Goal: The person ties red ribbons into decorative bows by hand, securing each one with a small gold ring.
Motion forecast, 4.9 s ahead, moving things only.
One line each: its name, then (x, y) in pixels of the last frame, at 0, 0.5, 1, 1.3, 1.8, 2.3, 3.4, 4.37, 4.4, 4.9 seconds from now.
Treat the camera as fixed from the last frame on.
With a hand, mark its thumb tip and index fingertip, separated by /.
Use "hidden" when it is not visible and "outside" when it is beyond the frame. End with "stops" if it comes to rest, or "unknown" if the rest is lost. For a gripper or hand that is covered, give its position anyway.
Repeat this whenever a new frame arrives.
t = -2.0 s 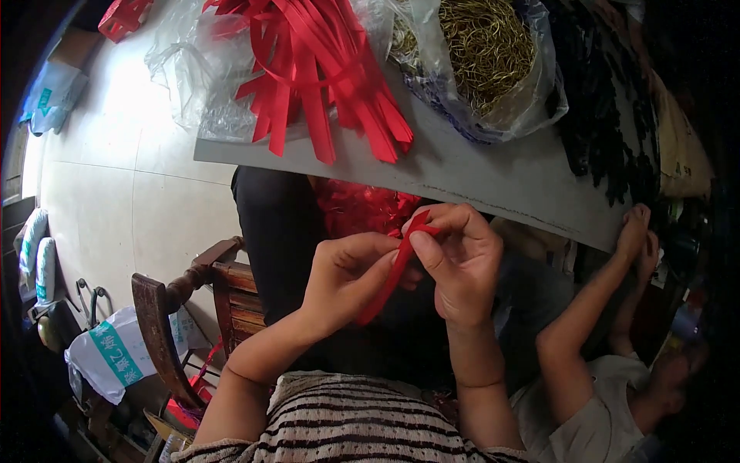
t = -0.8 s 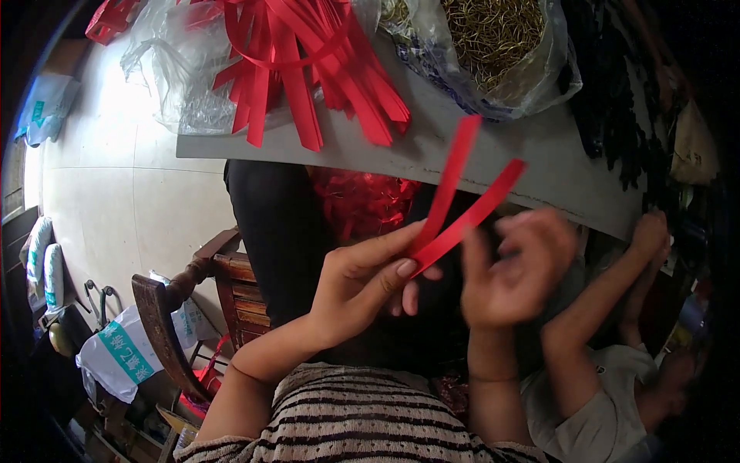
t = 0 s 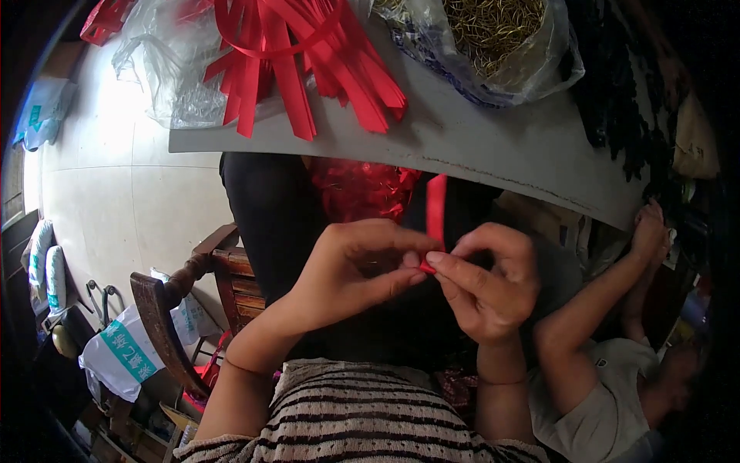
red ribbon: (431, 249) (426, 287) (420, 302) (402, 272) (396, 276) (411, 260) (414, 227) (420, 250) (420, 251) (422, 281)
small gold ring: hidden hidden hidden hidden hidden (537, 47) (459, 236) (435, 229) (435, 231) (437, 269)
left hand: (416, 277)/(428, 243) (416, 295)/(422, 282) (411, 290)/(425, 268) (410, 281)/(417, 258) (397, 266)/(401, 255) (417, 260)/(413, 248) (429, 228)/(429, 216) (425, 247)/(427, 232) (424, 247)/(423, 233) (430, 296)/(441, 271)
right hand: (439, 268)/(443, 255) (438, 284)/(434, 266) (439, 265)/(443, 253) (434, 264)/(432, 244) (496, 77)/(495, 69) (565, 50)/(558, 56) (472, 226)/(473, 217) (448, 264)/(459, 237) (450, 268)/(459, 243) (437, 283)/(453, 271)

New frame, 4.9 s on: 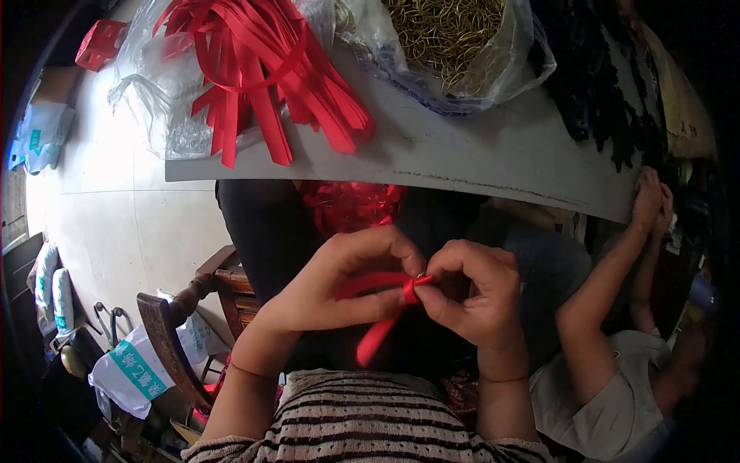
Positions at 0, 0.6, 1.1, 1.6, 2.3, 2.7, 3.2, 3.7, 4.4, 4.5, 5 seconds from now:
red ribbon: (402, 291) (427, 261) (419, 256) (419, 277) (423, 259) (421, 286) (408, 259) (415, 268) (424, 284) (421, 284) hidden
small gold ring: (416, 278) (446, 246) (432, 242) (426, 242) (417, 242) (409, 251) (400, 261) (391, 270) hidden hidden hidden
left hand: (411, 304)/(420, 279) (404, 271)/(405, 249) (418, 272)/(422, 252) (405, 273)/(401, 271) (410, 264)/(409, 252) (397, 282)/(378, 289) (414, 268)/(411, 257) (418, 276)/(413, 266) (411, 272)/(393, 285) (409, 268)/(388, 283) (369, 251)/(367, 232)
right hand: (416, 291)/(431, 279) (452, 265)/(452, 249) (442, 255)/(442, 245) (436, 267)/(443, 262) (438, 256)/(436, 260) (438, 280)/(448, 279) (419, 272)/(423, 267) (430, 268)/(442, 264) (429, 274)/(442, 277) (429, 271)/(440, 276) (326, 182)/(320, 161)

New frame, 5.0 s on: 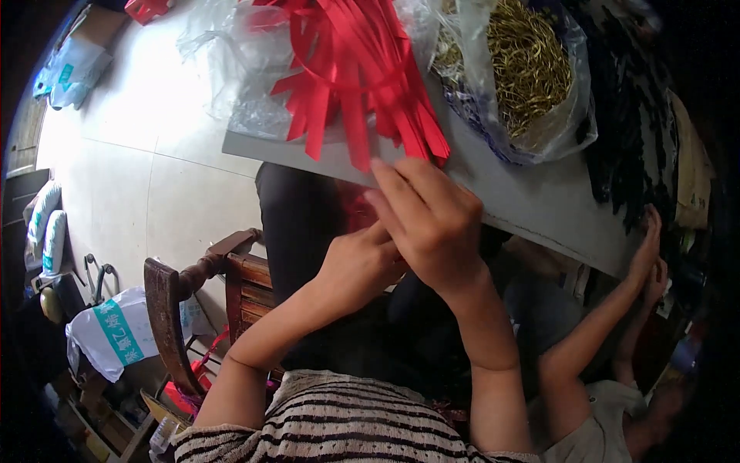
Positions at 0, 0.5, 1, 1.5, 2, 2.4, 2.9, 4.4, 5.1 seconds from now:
red ribbon: hidden (394, 184) (440, 249) (464, 257) (450, 235) (435, 282) (451, 285) (421, 293) (480, 245)
left hand: (400, 266)/(402, 248) (387, 227)/(389, 250) (425, 258)/(438, 252) (433, 273)/(449, 272) (425, 280)/(442, 233) (423, 276)/(426, 239) (432, 287)/(436, 278) (425, 290)/(422, 282) (486, 258)/(482, 241)
right hand: (388, 195)/(390, 174) (414, 231)/(418, 229) (436, 271)/(451, 264) (485, 246)/(504, 245) (442, 267)/(462, 236) (448, 287)/(449, 279) (455, 293)/(457, 275) (530, 140)/(529, 128) (533, 162)/(541, 173)

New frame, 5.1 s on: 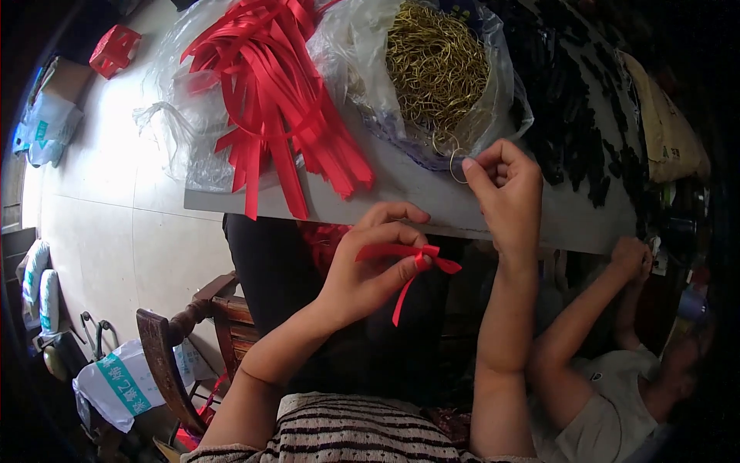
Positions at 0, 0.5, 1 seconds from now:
red ribbon: (419, 256) (376, 277) (379, 281)
small gold ring: (460, 167) (427, 254) (406, 276)
left hand: (426, 267)/(421, 251) (382, 283)/(389, 263) (380, 280)/(383, 266)
right hand: (462, 165)/(473, 173) (439, 245)/(444, 241) (420, 273)/(418, 270)

